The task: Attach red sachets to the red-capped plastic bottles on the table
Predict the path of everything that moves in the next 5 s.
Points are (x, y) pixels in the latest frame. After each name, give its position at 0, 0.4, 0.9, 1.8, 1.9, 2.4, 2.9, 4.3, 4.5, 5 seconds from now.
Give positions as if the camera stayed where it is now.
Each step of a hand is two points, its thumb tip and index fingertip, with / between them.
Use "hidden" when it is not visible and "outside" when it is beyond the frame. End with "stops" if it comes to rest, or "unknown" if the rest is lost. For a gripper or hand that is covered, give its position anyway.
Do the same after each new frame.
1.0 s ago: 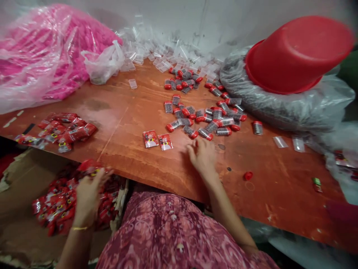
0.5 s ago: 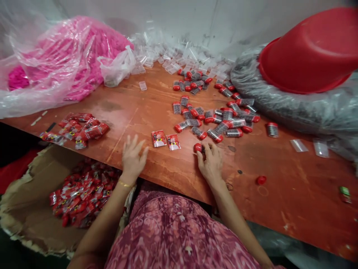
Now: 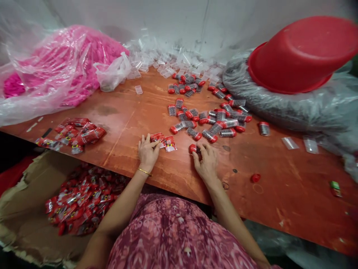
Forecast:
red-capped plastic bottle: (196, 149) (199, 149) (199, 149) (190, 165) (188, 166) (183, 158) (175, 155) hidden hidden hidden
red printed sachet: (158, 139) (172, 141) (176, 150) (178, 150) (178, 150) (174, 150) (169, 145) hidden hidden hidden
red-capped plastic bottle: (194, 134) (194, 134) (194, 134) (194, 134) (194, 134) (194, 134) (194, 134) (197, 154) (197, 154) (202, 151)
left hand: (159, 144)/(159, 140) (173, 148)/(173, 140) (178, 155)/(174, 157) (175, 148)/(174, 152) (177, 150)/(175, 153) (180, 154)/(176, 150) (177, 149)/(174, 150) (111, 162)/(109, 155) (157, 144)/(156, 138) (159, 140)/(161, 137)
right hand: (195, 152)/(198, 144) (177, 148)/(172, 151) (176, 154)/(174, 162) (198, 163)/(196, 164) (195, 163)/(195, 165) (191, 158)/(190, 160) (180, 157)/(181, 160) (205, 154)/(196, 149) (202, 153)/(196, 150) (188, 155)/(183, 153)

